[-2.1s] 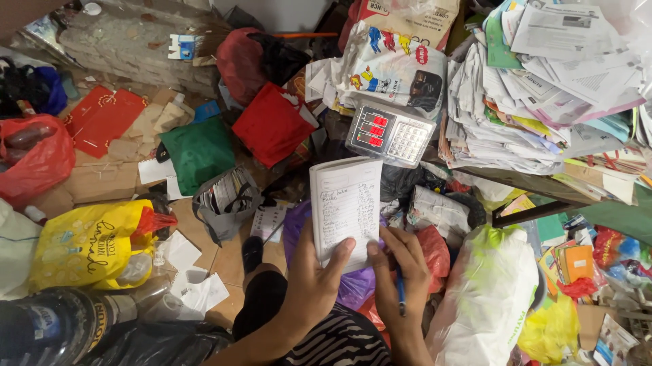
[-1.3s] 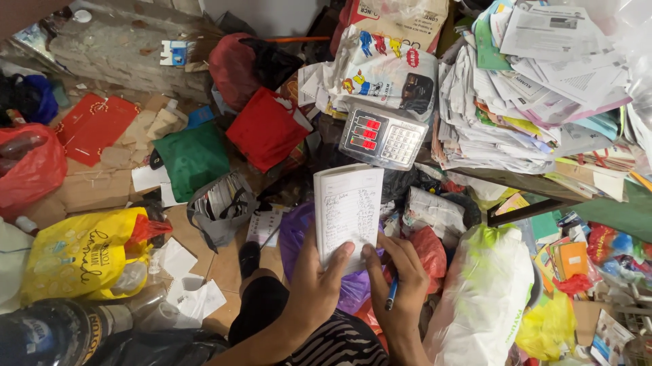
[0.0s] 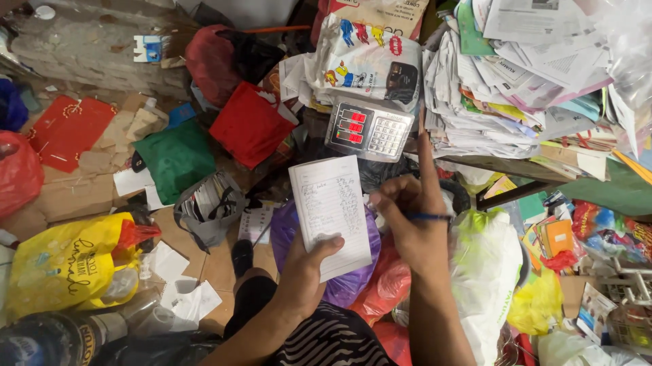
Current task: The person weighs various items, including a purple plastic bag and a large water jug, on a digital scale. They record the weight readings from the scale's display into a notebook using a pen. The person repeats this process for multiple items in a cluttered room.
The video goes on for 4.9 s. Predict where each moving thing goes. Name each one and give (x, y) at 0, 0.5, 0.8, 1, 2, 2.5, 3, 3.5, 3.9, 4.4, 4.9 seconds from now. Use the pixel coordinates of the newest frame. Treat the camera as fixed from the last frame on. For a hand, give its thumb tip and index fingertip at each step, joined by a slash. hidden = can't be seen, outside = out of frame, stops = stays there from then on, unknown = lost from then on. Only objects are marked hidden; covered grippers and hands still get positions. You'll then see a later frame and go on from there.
white notebook: (330, 217) (334, 219) (330, 216) (330, 218) (315, 209) (313, 224) (311, 230) (239, 222) (204, 244) (196, 257) (208, 277)
blue pen: (428, 217) (434, 198) (390, 238) (386, 237) (377, 226) (374, 221) hidden hidden hidden (246, 286) (261, 295)
purple plastic bag: (325, 252) (325, 252) (325, 252) (325, 252) (325, 252) (325, 252) (325, 252) (325, 252) (325, 252) (319, 243) (322, 238)
left hand: (338, 241)/(334, 212) (341, 243)/(333, 213) (340, 243)/(334, 216) (331, 237)/(335, 217) (324, 225)/(325, 211) (317, 230)/(328, 218) (305, 236)/(322, 233) (232, 225)/(252, 215) (198, 247)/(219, 234) (191, 263)/(207, 255) (210, 278)/(211, 278)
right hand: (377, 198)/(430, 138) (385, 197)/(382, 175) (352, 243)/(353, 223) (347, 240)/(351, 215) (332, 238)/(339, 212) (356, 234)/(351, 224) (326, 268)/(315, 255) (315, 260)/(318, 237) (304, 263)/(312, 240) (324, 259)/(342, 235) (298, 260)/(302, 259)

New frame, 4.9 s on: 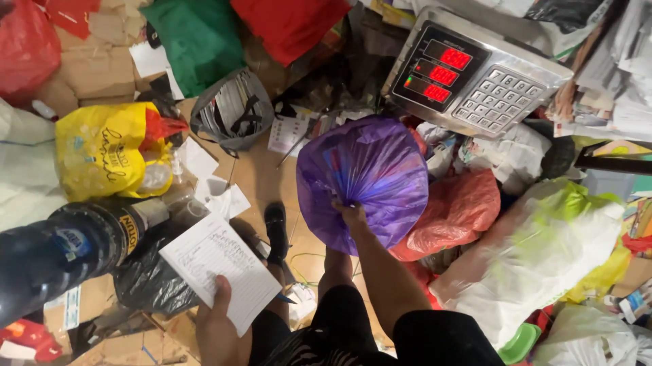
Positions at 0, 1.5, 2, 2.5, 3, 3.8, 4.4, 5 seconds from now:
white notebook: (221, 270) (357, 273) (481, 348) outside outside outside (394, 302) (412, 289)
blue pen: (284, 298) (373, 346) outside outside outside outside (406, 361) (418, 350)
purple plastic bag: (363, 183) (418, 300) outside outside (472, 355) (476, 365) stops
left hand: (222, 279)/(227, 265) (358, 297)/(363, 253) outside/(481, 331) outside outside outside/(475, 363) (397, 322)/(399, 291) (415, 308)/(415, 272)
right hand: (331, 205)/(337, 202) (388, 336)/(377, 339) outside outside (441, 357)/(435, 354) outside outside outside

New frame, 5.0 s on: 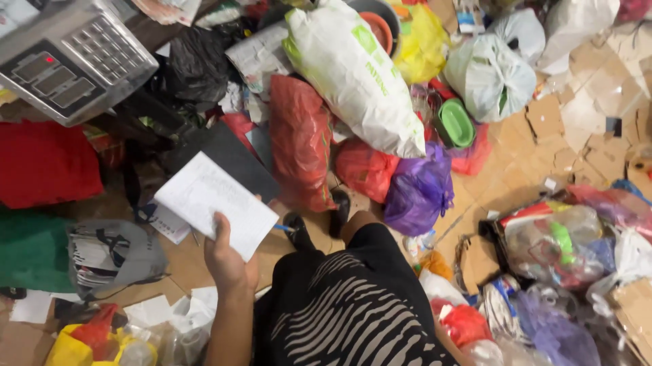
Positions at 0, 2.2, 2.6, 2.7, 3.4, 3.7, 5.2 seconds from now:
white notebook: (217, 202) (286, 216) (284, 162) (287, 153) (293, 136) (292, 125) (126, 301)
blue pen: (281, 227) (343, 213) (344, 174) (349, 166) (358, 141) (353, 136) (174, 62)
white and green sack: (354, 79) (407, 95) (445, 83) (422, 87) (410, 51) (406, 39) (406, 39)
left hand: (218, 211)/(221, 190) (288, 217)/(285, 216) (290, 168)/(287, 166) (292, 157)/(290, 152) (300, 139)/(295, 130) (294, 131)/(297, 122) (146, 302)/(134, 276)
right hand: (414, 283)/(409, 281) (413, 92)/(413, 74) (450, 78)/(464, 69) (426, 82)/(433, 74) (365, 49)/(365, 25) (334, 112)/(325, 128) (188, 73)/(181, 64)

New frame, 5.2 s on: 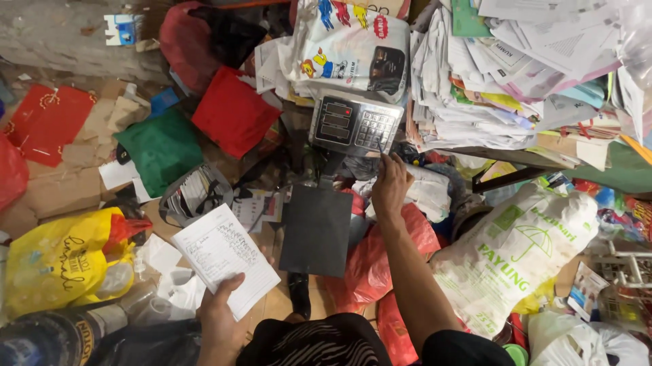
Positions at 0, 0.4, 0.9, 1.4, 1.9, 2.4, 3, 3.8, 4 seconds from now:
white notebook: (226, 259) (223, 252) (256, 250) (365, 271) (405, 287) (340, 275) (231, 257) (249, 226) (251, 225)
blue pen: (381, 150) (394, 174) (413, 209) (436, 253) outside outside (335, 278) (392, 168) (392, 149)
left hand: (241, 276)/(239, 246) (238, 269)/(242, 238) (267, 262)/(274, 236) (368, 288)/(378, 270) (382, 301)/(398, 288) (302, 278)/(358, 263) (216, 266)/(256, 242) (239, 242)/(268, 211) (244, 240)/(269, 209)
right hand: (382, 162)/(384, 154) (373, 173)/(375, 166) (354, 237)/(357, 240) (418, 271)/(420, 280) (420, 325)/(422, 313) (351, 344)/(348, 328) (331, 266)/(333, 259) (392, 176)/(392, 167) (394, 167)/(394, 158)

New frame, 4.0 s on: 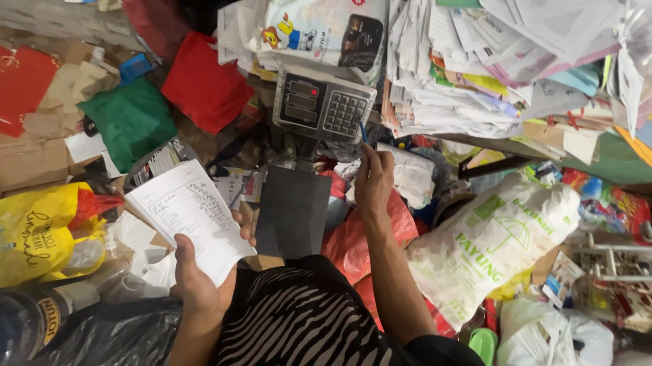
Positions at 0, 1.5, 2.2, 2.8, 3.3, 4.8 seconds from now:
white notebook: (191, 219) (110, 227) (84, 248) (94, 241) (102, 238) (103, 237)
blue pen: (364, 135) hidden (351, 143) (348, 140) (350, 134) (299, 155)
left hand: (175, 238)/(217, 200) (72, 244)/(147, 217) (40, 264)/(116, 228) (50, 261)/(120, 223) (61, 257)/(129, 219) (68, 255)/(140, 220)
right hand: (366, 156)/(366, 145) (266, 224)/(263, 217) (350, 162)/(354, 152) (346, 163)/(351, 152) (350, 156)/(353, 145) (303, 179)/(304, 165)

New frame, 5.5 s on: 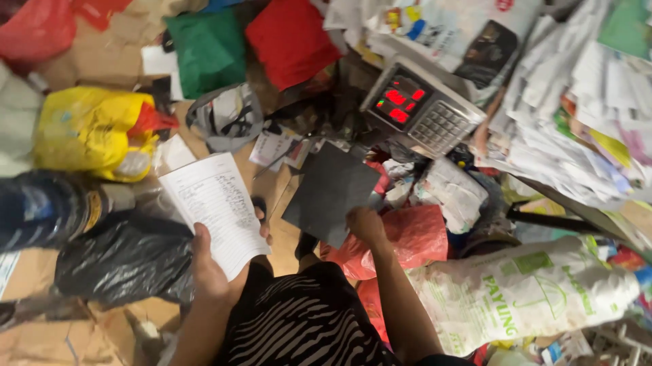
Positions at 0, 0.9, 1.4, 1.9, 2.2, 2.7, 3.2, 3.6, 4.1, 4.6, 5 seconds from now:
white notebook: (216, 213) (166, 248) (87, 259) (31, 292) (11, 322) outside (32, 212) (98, 208) (134, 203) (176, 213) (270, 243)
large blue water jug: (36, 210) (36, 210) (36, 210) (36, 210) outside outside (227, 207) (334, 225) (321, 197) (325, 207) (329, 234)
left hand: (193, 226)/(240, 199) (157, 253)/(182, 246) (77, 267)/(114, 255) (17, 296)/(53, 274) outside/(32, 304) outside/(3, 306) (10, 215)/(62, 202) (78, 209)/(124, 202) (116, 208)/(160, 193) (161, 217)/(200, 201) (256, 247)/(288, 247)
right hand: (349, 215)/(348, 218) (213, 268)/(211, 272) (171, 189)/(172, 194) outside outside (101, 198)/(76, 181) (250, 214)/(258, 198) (351, 221)/(370, 213) (338, 197)/(352, 183) (343, 212)/(361, 200) (296, 273)/(291, 265)

